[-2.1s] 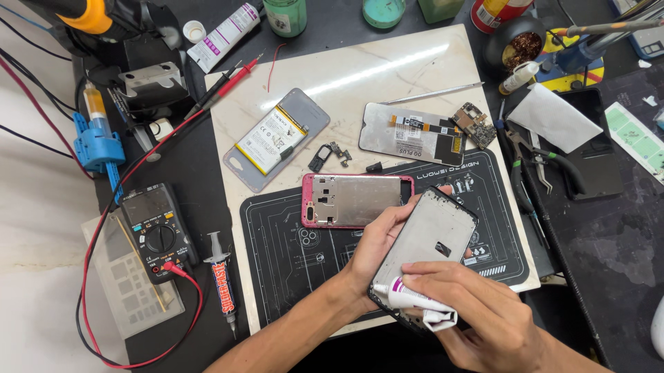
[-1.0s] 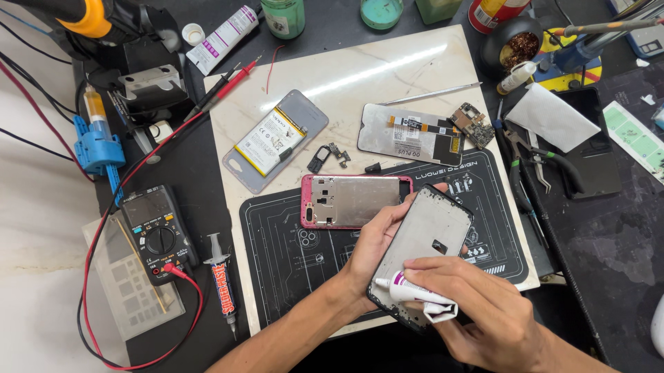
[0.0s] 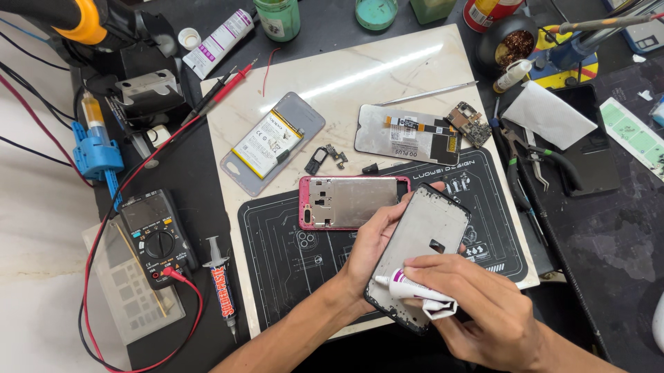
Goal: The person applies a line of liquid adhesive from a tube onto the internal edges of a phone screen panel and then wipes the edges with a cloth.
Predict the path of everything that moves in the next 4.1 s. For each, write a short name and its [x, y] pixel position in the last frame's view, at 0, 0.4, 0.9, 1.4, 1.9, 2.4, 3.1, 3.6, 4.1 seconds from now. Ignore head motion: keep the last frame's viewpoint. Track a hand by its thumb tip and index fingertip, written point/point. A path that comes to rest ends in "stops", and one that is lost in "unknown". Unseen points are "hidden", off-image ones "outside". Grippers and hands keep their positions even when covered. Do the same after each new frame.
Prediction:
crumpled white and purple glue tube: [418, 292] [417, 296] [420, 290] [421, 289] [419, 289] [422, 286] [424, 278] stops
right hand: [414, 299]/[414, 267] [414, 301]/[414, 271] [414, 296]/[414, 266] [417, 295]/[416, 267] [415, 296]/[415, 267] [420, 292]/[417, 261] [421, 285]/[420, 257] stops

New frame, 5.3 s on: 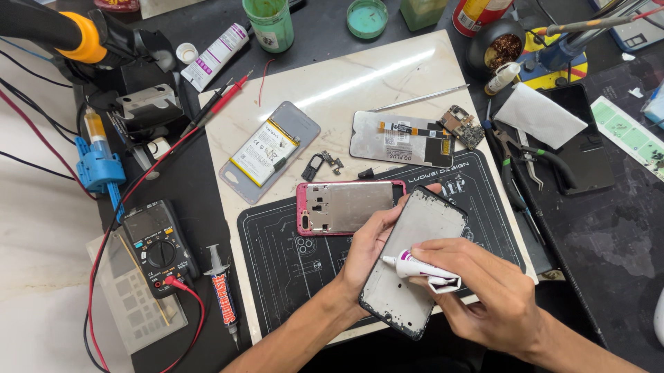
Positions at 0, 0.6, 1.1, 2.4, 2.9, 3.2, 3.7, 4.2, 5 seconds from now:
black-edged silver phone frame: [413, 262] [414, 263] [414, 263] [405, 290] [403, 296] stops
crumpled white and purple glue tube: [424, 270] [425, 271] [424, 273] [463, 223] [450, 230] [449, 229] [450, 230] [450, 231] [451, 235]
left hand: [397, 208]/[438, 191] [398, 207]/[439, 191] [397, 208]/[438, 191] [385, 205]/[432, 212] [391, 216]/[438, 236] stops
right hand: [424, 279]/[421, 248] [427, 277]/[421, 249] [420, 281]/[421, 252] [452, 230]/[460, 208] [439, 238]/[449, 218] [439, 236]/[450, 217] [439, 237]/[451, 218] stops

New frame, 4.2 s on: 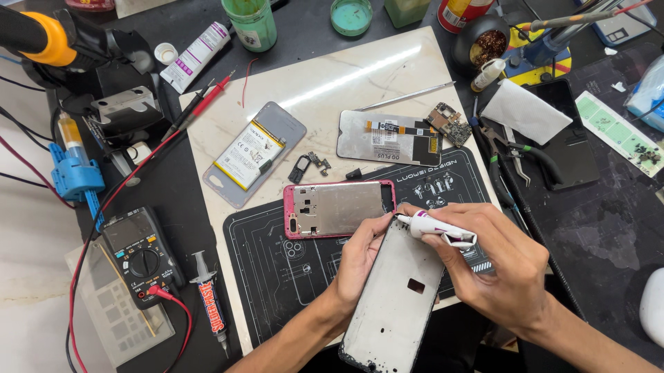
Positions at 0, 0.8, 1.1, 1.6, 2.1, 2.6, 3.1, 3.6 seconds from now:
crumpled white and purple glue tube: [438, 228] [439, 232] [439, 232] [437, 234] [450, 247] [465, 229] [459, 258] [443, 226]
left hand: [384, 215]/[428, 230] [381, 217]/[425, 232] [385, 215]/[432, 234] [386, 215]/[432, 232] [385, 211]/[428, 222] [386, 211]/[430, 221] [375, 204]/[419, 213] [380, 204]/[425, 210]
right hand: [428, 236]/[438, 216] [429, 239]/[438, 215] [427, 243]/[436, 218] [426, 244]/[436, 218] [436, 257]/[439, 234] [456, 240]/[454, 214] [446, 270]/[440, 241] [428, 241]/[438, 216]

